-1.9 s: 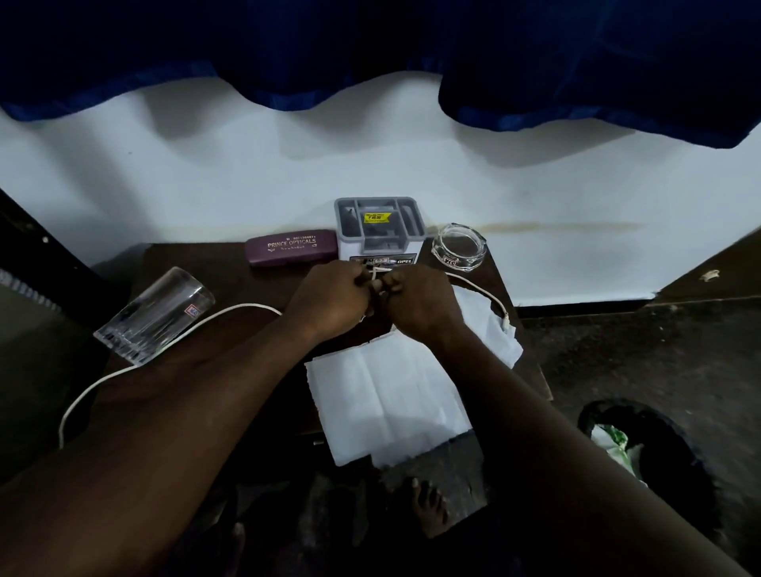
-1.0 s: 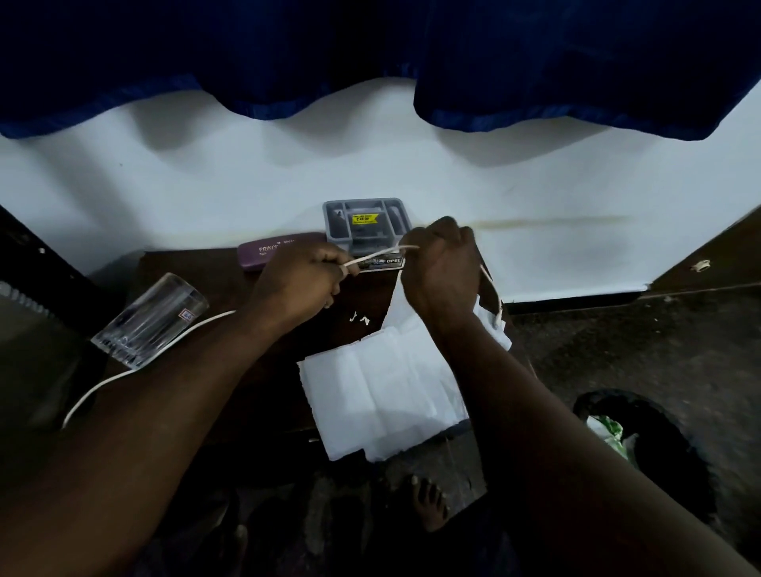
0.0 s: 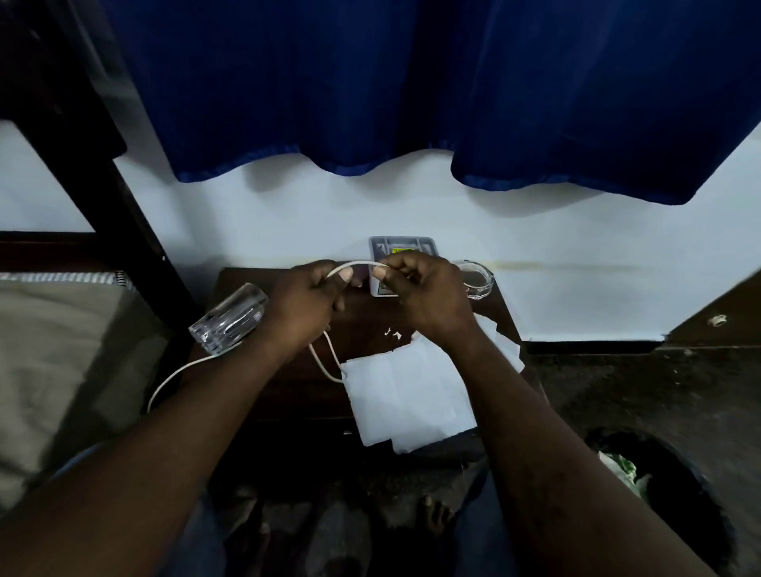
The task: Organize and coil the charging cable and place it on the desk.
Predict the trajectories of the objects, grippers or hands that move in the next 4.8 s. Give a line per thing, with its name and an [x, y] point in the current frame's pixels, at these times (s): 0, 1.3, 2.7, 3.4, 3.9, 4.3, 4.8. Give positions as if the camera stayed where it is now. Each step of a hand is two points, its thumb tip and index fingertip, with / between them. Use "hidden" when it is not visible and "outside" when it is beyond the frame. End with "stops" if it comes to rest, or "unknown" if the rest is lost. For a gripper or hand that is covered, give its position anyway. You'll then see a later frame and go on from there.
white charging cable: [345, 267] [370, 264] [401, 264] [355, 271] [373, 285] [361, 291] [354, 277]
left hand: [345, 266]/[358, 282] [377, 286]/[374, 309] [377, 277]/[391, 281] [359, 278]/[366, 273] [349, 276]/[349, 286] [329, 288]/[338, 297] [347, 289]/[357, 303]
right hand: [378, 270]/[375, 271] [372, 240]/[374, 224] [409, 225]/[403, 224] [363, 245]/[361, 276] [360, 277]/[358, 292] [349, 277]/[346, 293] [376, 223]/[369, 235]

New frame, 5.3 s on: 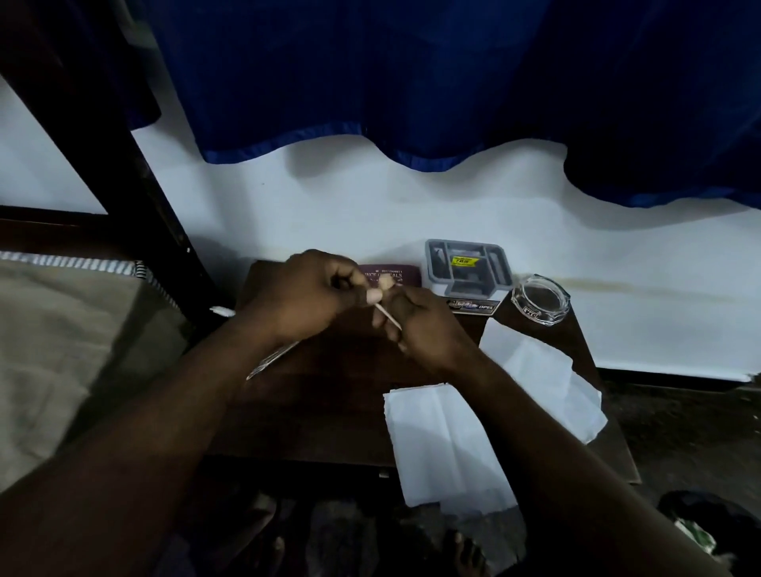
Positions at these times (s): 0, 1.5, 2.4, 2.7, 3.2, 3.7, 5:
white charging cable: [385, 312] [401, 283] [396, 277] [396, 283] [393, 269] [398, 274] [396, 310]
left hand: [382, 291]/[373, 296] [392, 306]/[396, 292] [399, 296]/[398, 273] [396, 292]/[392, 271] [375, 284]/[370, 270] [371, 313]/[382, 281] [392, 294]/[389, 278]
right hand: [380, 278]/[381, 323] [415, 247]/[392, 252] [425, 252]/[384, 254] [404, 266]/[392, 264] [417, 240]/[374, 256] [406, 264]/[399, 280] [417, 265]/[419, 271]

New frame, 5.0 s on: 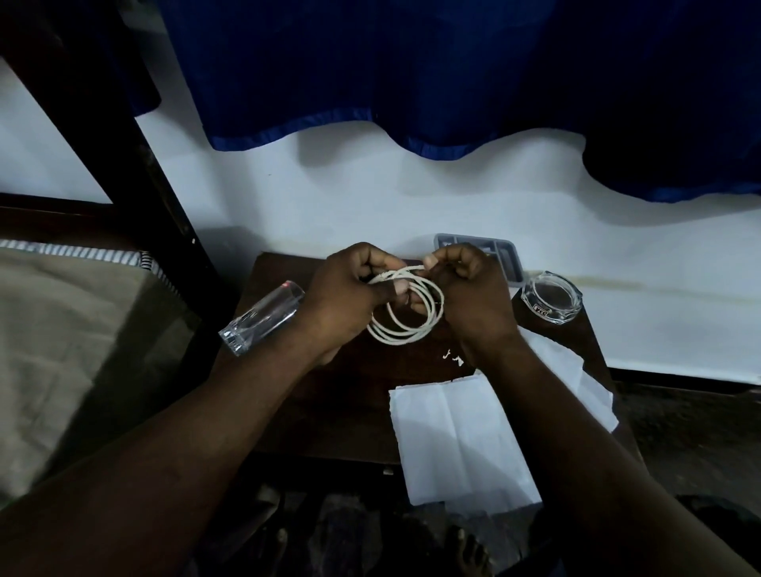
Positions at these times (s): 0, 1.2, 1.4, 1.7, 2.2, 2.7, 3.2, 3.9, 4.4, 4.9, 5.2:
white charging cable: [404, 306] [394, 292] [399, 290] [396, 272] [379, 274] [371, 287] [356, 293] [358, 292] [341, 262] [308, 273] [312, 273]
left hand: [400, 290]/[398, 273] [385, 269]/[393, 259] [390, 270]/[397, 275] [387, 278]/[388, 246] [363, 261]/[359, 258] [360, 267]/[362, 273] [342, 268]/[349, 269] [316, 281]/[315, 282] [307, 312]/[283, 271] [293, 332]/[271, 279] [307, 328]/[283, 270]
right hand: [427, 260]/[429, 267] [409, 297]/[400, 284] [411, 284]/[409, 264] [416, 268]/[417, 250] [394, 274]/[406, 239] [395, 274]/[393, 261] [367, 287]/[376, 264] [363, 278]/[363, 274] [353, 249]/[351, 250] [320, 252]/[325, 251] [329, 243]/[336, 250]

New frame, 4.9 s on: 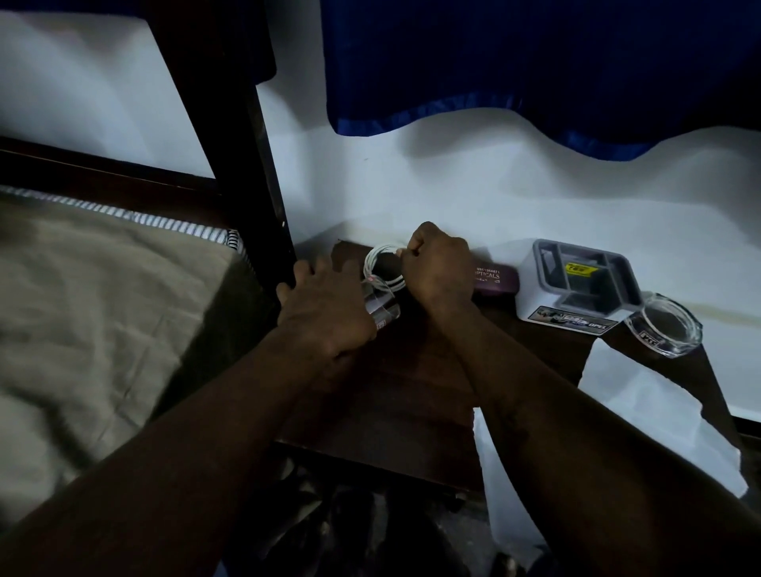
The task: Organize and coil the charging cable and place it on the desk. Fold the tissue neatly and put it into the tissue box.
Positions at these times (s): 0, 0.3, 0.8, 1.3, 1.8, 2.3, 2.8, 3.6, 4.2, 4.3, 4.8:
white tissue sheets: [630, 404] [630, 404] [630, 404] [630, 404] [635, 488] [640, 496] [632, 498] [632, 439] [647, 447] [643, 444] [651, 448]
left hand: [375, 332]/[355, 272] [392, 329]/[370, 263] [508, 381]/[500, 319] [547, 450]/[535, 390] [548, 434]/[537, 409] [565, 445]/[557, 414] [562, 453]/[541, 433] [556, 396]/[546, 344] [550, 400]/[544, 358] [547, 392]/[540, 355] [571, 399]/[555, 356]
right hand: [406, 247]/[411, 247] [419, 239]/[425, 247] [556, 352]/[572, 371] [689, 491]/[711, 488] [654, 459]/[665, 466] [617, 465]/[655, 474] [608, 448]/[643, 463] [628, 408]/[647, 408] [641, 465]/[670, 465] [626, 454]/[652, 463] [657, 442]/[695, 461]

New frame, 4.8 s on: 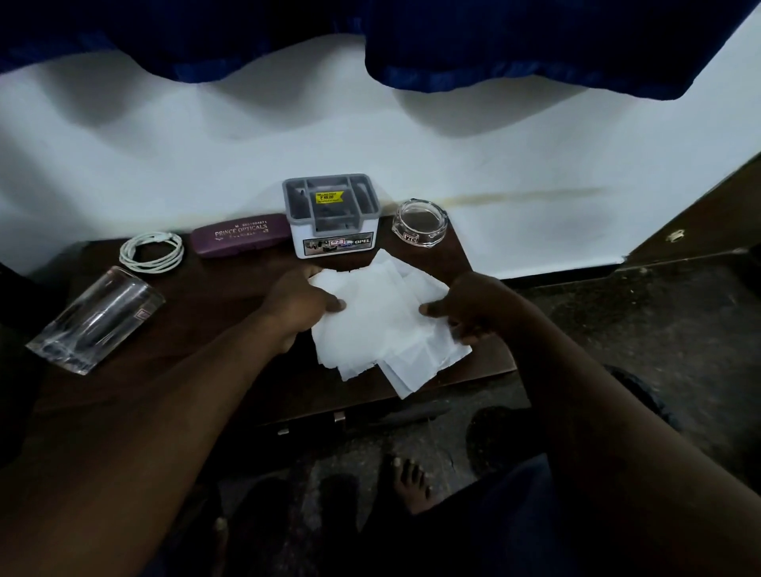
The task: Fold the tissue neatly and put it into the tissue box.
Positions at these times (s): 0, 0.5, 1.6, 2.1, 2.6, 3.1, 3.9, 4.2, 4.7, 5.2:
white tissue sheets: [386, 321] [377, 318] [376, 330] [376, 322] [383, 327] [392, 320] [388, 333] [394, 338] [387, 341] [366, 314]
left hand: [343, 309]/[330, 278] [336, 281]/[317, 258] [342, 311]/[322, 277] [343, 293]/[339, 282] [365, 299]/[358, 283] [374, 295]/[370, 275] [344, 323]/[331, 294] [356, 335]/[342, 302] [344, 339]/[322, 304] [325, 293]/[325, 288]
right hand: [420, 315]/[449, 317] [411, 289]/[431, 307] [394, 313]/[428, 316] [398, 290]/[430, 298] [413, 256]/[429, 295] [418, 227]/[414, 258] [390, 294]/[426, 302] [394, 302]/[408, 296] [389, 303]/[412, 302] [375, 287]/[380, 277]

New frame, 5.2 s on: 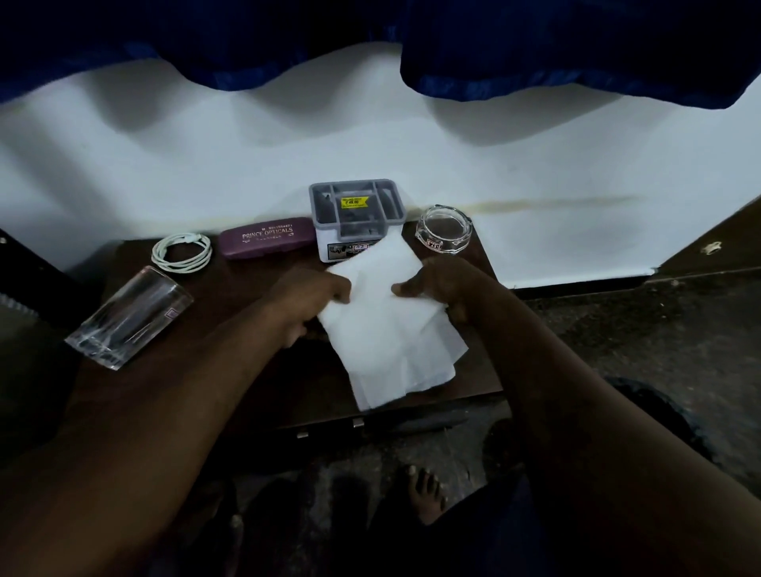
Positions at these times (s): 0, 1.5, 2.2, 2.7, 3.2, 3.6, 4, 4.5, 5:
white tissue sheets: [389, 321] [322, 437] [315, 367] [297, 342] [276, 300] [271, 280] [306, 328] [311, 351] [308, 325]
left hand: [349, 299]/[348, 294] [296, 428]/[304, 406] [290, 367]/[293, 346] [273, 334]/[275, 314] [255, 310]/[253, 291] [249, 298]/[247, 272] [289, 350]/[290, 326] [287, 351]/[286, 335] [282, 325]/[283, 305]
right hand: [399, 295]/[403, 284] [366, 424]/[375, 407] [345, 339]/[353, 324] [323, 318]/[332, 303] [315, 294]/[328, 270] [323, 293]/[325, 272] [331, 342]/[345, 313] [342, 356]/[353, 332] [331, 321]/[341, 301]

